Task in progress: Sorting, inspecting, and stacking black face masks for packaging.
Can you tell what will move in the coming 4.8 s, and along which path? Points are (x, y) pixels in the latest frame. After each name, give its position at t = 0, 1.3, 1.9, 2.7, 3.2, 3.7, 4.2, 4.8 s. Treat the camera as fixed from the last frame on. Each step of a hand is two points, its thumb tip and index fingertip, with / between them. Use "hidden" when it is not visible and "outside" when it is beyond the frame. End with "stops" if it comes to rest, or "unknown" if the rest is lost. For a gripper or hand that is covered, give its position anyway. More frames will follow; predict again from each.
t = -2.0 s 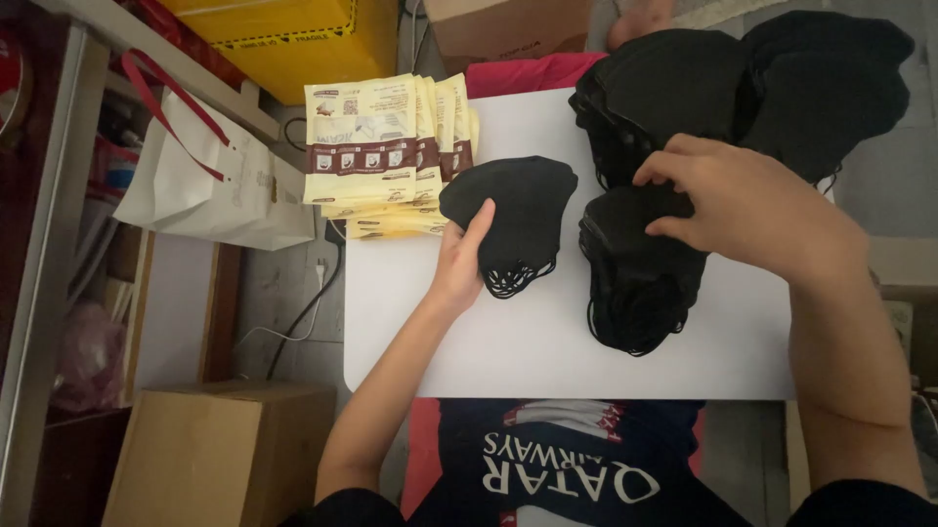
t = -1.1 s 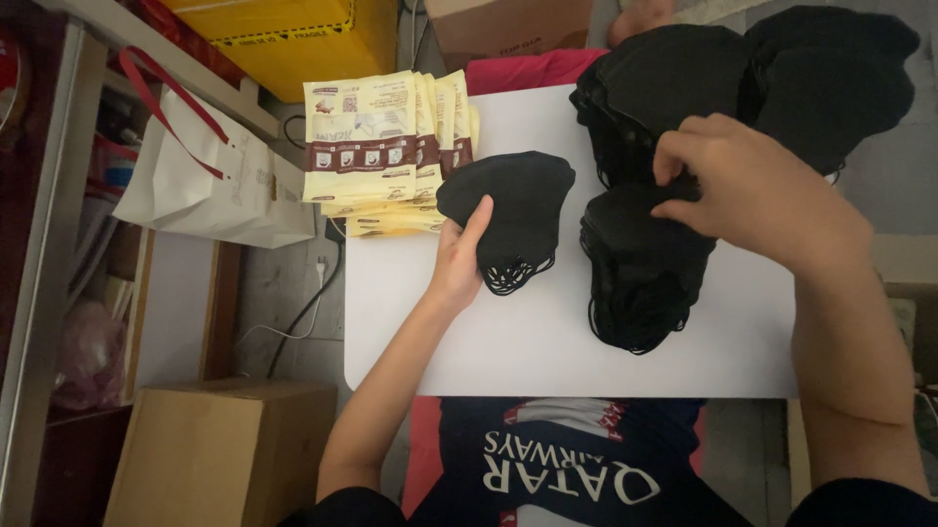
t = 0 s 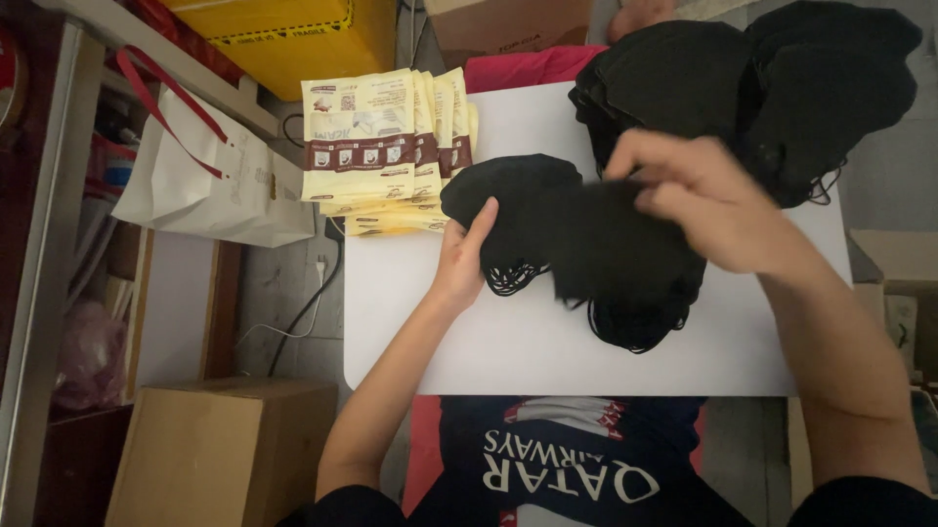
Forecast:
black face mask: (619, 239) (518, 227) (516, 226) (519, 223) (518, 220) hidden hidden hidden
left hand: (488, 209)/(502, 195) (446, 217)/(480, 181) (467, 210)/(490, 185) (491, 219)/(496, 193) (494, 217)/(500, 195) stops
right hand: (646, 201)/(618, 203) (554, 196)/(571, 186) (548, 197)/(562, 176) (553, 196)/(570, 197) (562, 188)/(572, 174) (636, 212)/(657, 199) (667, 228)/(668, 198) (666, 223)/(669, 181)

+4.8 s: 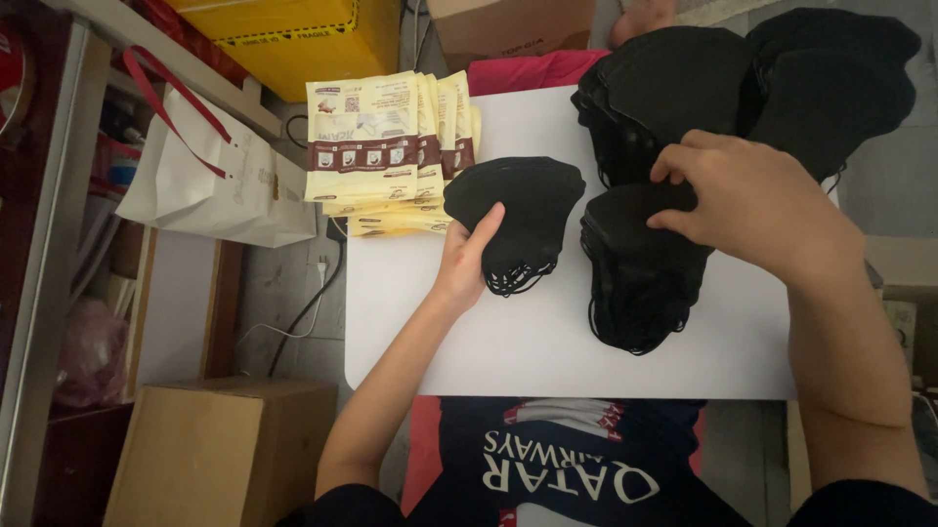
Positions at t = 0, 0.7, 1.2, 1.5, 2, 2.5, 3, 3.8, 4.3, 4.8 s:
black face mask: (646, 237) (650, 236) (657, 231) (667, 224) (677, 184) (527, 306) (523, 229) stops
left hand: (495, 212)/(508, 201) (493, 212)/(501, 199) (492, 212)/(501, 196) (491, 212)/(500, 196) (492, 211)/(503, 197) (498, 214)/(512, 205) (505, 214)/(503, 189) (471, 217)/(499, 187) (445, 221)/(498, 187) (490, 219)/(497, 192)
right hand: (669, 224)/(673, 182) (671, 216)/(671, 190) (691, 196)/(688, 180) (686, 188)/(684, 177) (706, 125)/(715, 146) (570, 295)/(554, 292) (566, 205)/(569, 200) (565, 197)/(568, 194) (567, 199)/(568, 193) (553, 204)/(558, 154)

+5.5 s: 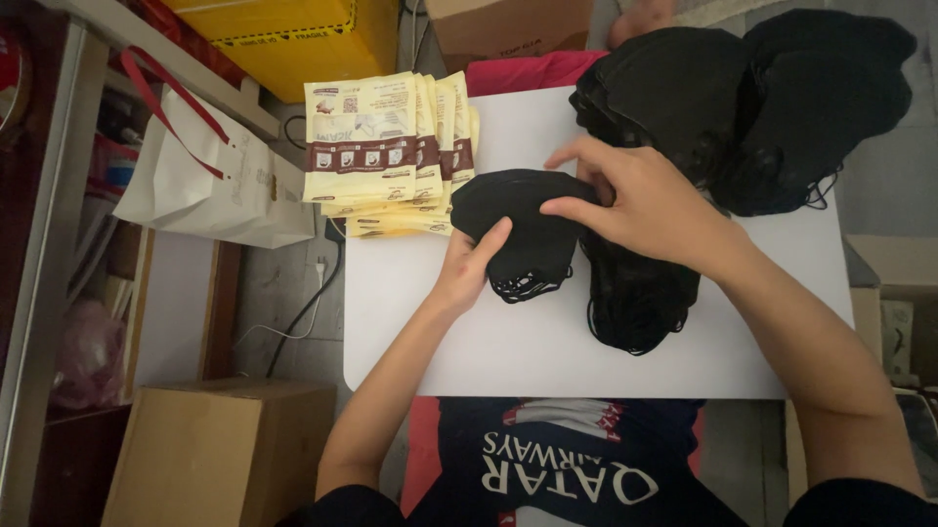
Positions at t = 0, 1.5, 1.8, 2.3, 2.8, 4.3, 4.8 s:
stack of black face masks: (528, 225) (517, 209) (515, 208) (514, 207) (514, 208) (519, 203) (516, 219)
black face mask: hidden (643, 237) (643, 237) (642, 236) (647, 234) (523, 270) (519, 232)
left hand: (501, 226)/(500, 190) (491, 209)/(505, 196) (490, 208)/(504, 198) (488, 207)/(501, 195) (491, 208)/(504, 194) (500, 215)/(504, 200) (468, 218)/(495, 190)
right hand: (553, 202)/(552, 162) (670, 225)/(663, 193) (676, 232)/(667, 193) (679, 227)/(672, 177) (678, 215)/(688, 207) (555, 263)/(541, 251) (559, 204)/(561, 189)

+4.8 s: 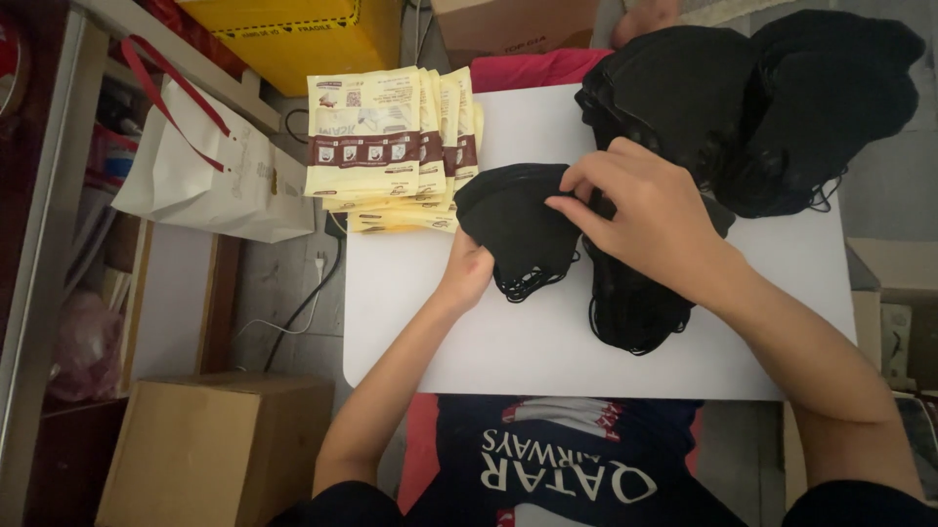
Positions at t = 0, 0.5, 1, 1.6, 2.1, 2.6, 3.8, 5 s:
stack of black face masks: (519, 217) (518, 221) (524, 220) (528, 229) (520, 240) (515, 242) (513, 239) (505, 235)
black face mask: hidden hidden hidden hidden (643, 243) (643, 243) (646, 239) (621, 195)
left hand: (471, 215)/(498, 188) (443, 229)/(498, 195) (486, 220)/(493, 188) (503, 228)/(502, 190) (496, 233)/(505, 215) (491, 230)/(497, 213) (489, 229)/(496, 212) (480, 230)/(481, 209)
right hand: (564, 202)/(567, 188) (560, 199)/(567, 187) (553, 202)/(558, 153) (554, 213)/(554, 183) (594, 212)/(592, 168) (675, 233)/(670, 180) (670, 223)/(668, 201) (661, 181)/(644, 185)

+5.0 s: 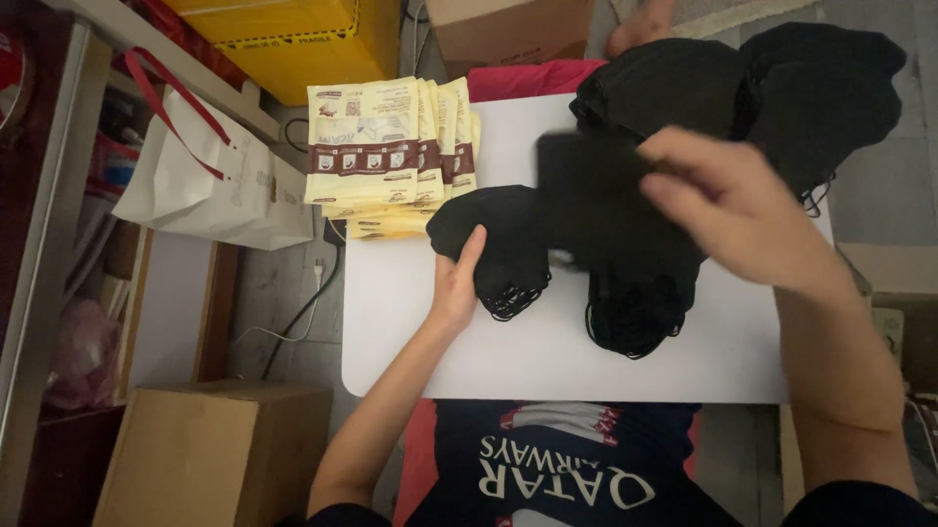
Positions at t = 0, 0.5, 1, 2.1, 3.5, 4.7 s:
stack of black face masks: (501, 242) (503, 238) (506, 250) (522, 258) (518, 250) (512, 245)
black face mask: (613, 202) (508, 278) (510, 257) (521, 260) hidden hidden
left hand: (477, 236)/(477, 216) (482, 240)/(479, 213) (449, 257)/(484, 220) (492, 254)/(498, 221) (487, 237)/(497, 221) (480, 235)/(487, 215)
right hand: (652, 188)/(636, 192) (542, 256)/(543, 251) (540, 232)/(546, 221) (543, 240)/(544, 205) (665, 234)/(660, 195) (667, 232)/(671, 213)

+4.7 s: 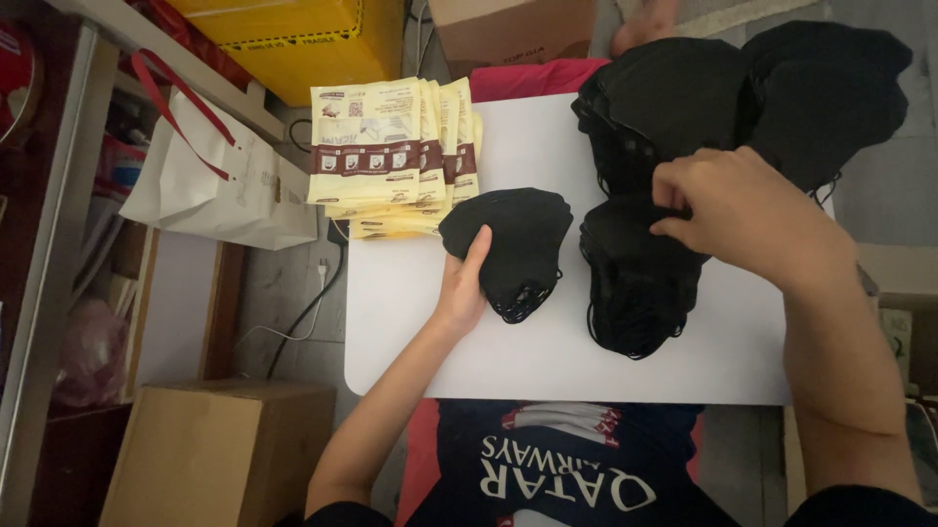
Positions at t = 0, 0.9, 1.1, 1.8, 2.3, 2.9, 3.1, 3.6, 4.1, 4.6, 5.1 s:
black face mask: (642, 244) (659, 217) (659, 165) (513, 283) (517, 261) (519, 258) (518, 255) (516, 260) (521, 260) hidden hidden
left hand: (482, 235)/(490, 215) (478, 234)/(486, 214) (479, 232)/(485, 213) (492, 234)/(477, 217) (467, 248)/(478, 217) (456, 252)/(484, 221) (478, 243)/(481, 213) (467, 252)/(490, 221) (488, 259)/(494, 223) (487, 240)/(492, 217) (485, 238)/(492, 216)
right hand: (670, 232)/(674, 213) (681, 180)/(670, 179) (688, 145)/(678, 122) (546, 265)/(544, 261) (546, 228)/(545, 223) (544, 232)/(534, 217) (537, 231)/(531, 202) (542, 244)/(541, 206) (544, 239)/(546, 217) (616, 204)/(626, 180) (673, 231)/(670, 198)

